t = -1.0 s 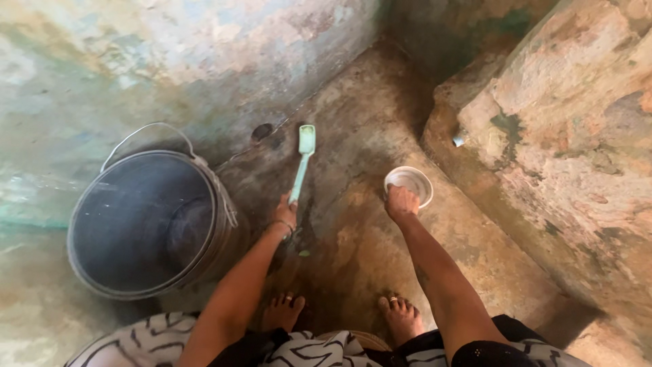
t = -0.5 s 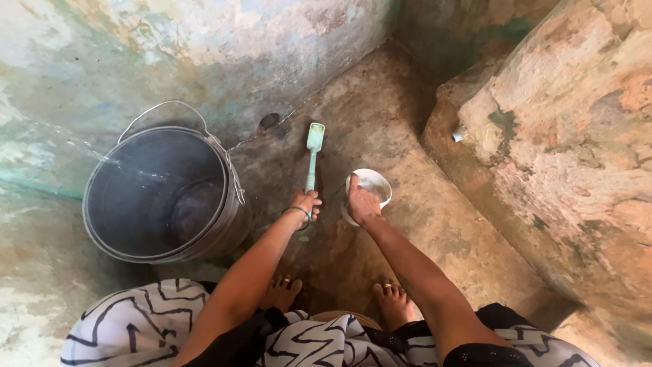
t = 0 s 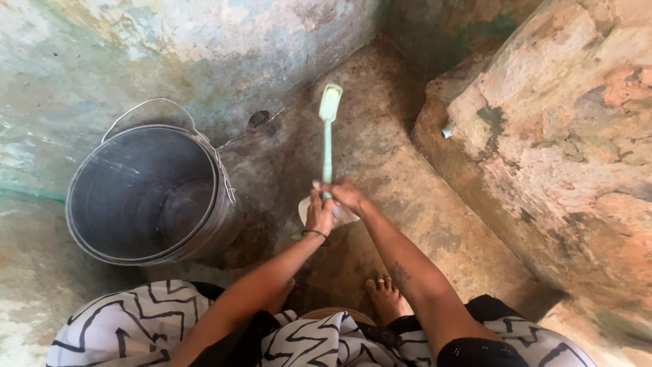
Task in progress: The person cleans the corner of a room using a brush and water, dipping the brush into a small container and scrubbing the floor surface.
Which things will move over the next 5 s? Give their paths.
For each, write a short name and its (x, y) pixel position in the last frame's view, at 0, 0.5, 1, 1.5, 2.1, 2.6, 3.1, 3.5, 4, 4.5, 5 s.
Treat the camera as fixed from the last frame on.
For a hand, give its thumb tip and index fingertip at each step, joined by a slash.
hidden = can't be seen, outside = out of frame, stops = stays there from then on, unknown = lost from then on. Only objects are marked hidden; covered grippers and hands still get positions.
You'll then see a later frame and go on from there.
pale green long-handled brush: (328, 141) (339, 145) (342, 148) (349, 120) (388, 140) (376, 133) (365, 137) (408, 124) (359, 135) (368, 134) (398, 125)
small white plastic container: (326, 210) (331, 190) (335, 184) (313, 190) (310, 189) (309, 168) (302, 171) stops
left hand: (327, 197)/(325, 191) (339, 207)/(333, 176) (334, 191)/(328, 170) (297, 196)/(300, 186) (327, 205)/(315, 192) (307, 178)/(311, 175) (306, 184)/(309, 178) (301, 187)/(307, 179) (302, 187)/(310, 175) stops
right hand: (321, 183)/(327, 194) (342, 172)/(344, 177) (335, 170)/(336, 176) (353, 158)/(356, 159) (384, 176)/(393, 169) (377, 176)/(390, 167) (376, 178)/(380, 164) (400, 163)/(409, 154) (377, 174)/(379, 159) (378, 179)/(381, 165) (395, 168)/(404, 153)

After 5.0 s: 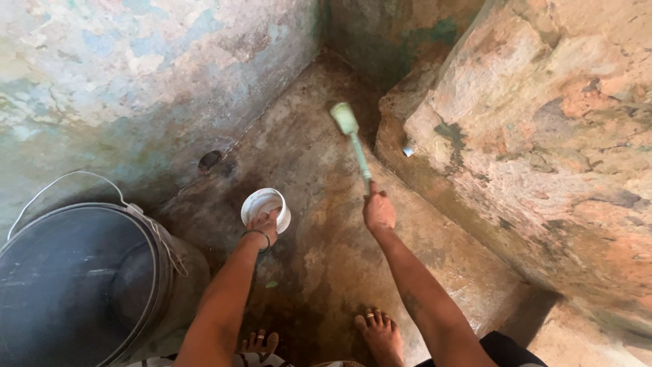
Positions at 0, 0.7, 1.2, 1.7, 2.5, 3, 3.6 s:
pale green long-handled brush: (358, 150) (329, 150) (284, 160) (308, 136) (319, 140) (321, 176) (334, 230)
small white plastic container: (266, 211) (266, 213) (265, 215) (248, 234) stops
left hand: (270, 229)/(277, 212) (277, 233)/(280, 211) (274, 236)/(280, 219) (253, 252)/(261, 242) stops
right hand: (364, 196)/(370, 178) (351, 195)/(353, 177) (312, 191)/(312, 186) (316, 180)/(317, 162) (337, 184)/(335, 166) (368, 201)/(354, 188) (392, 263)/(380, 245)

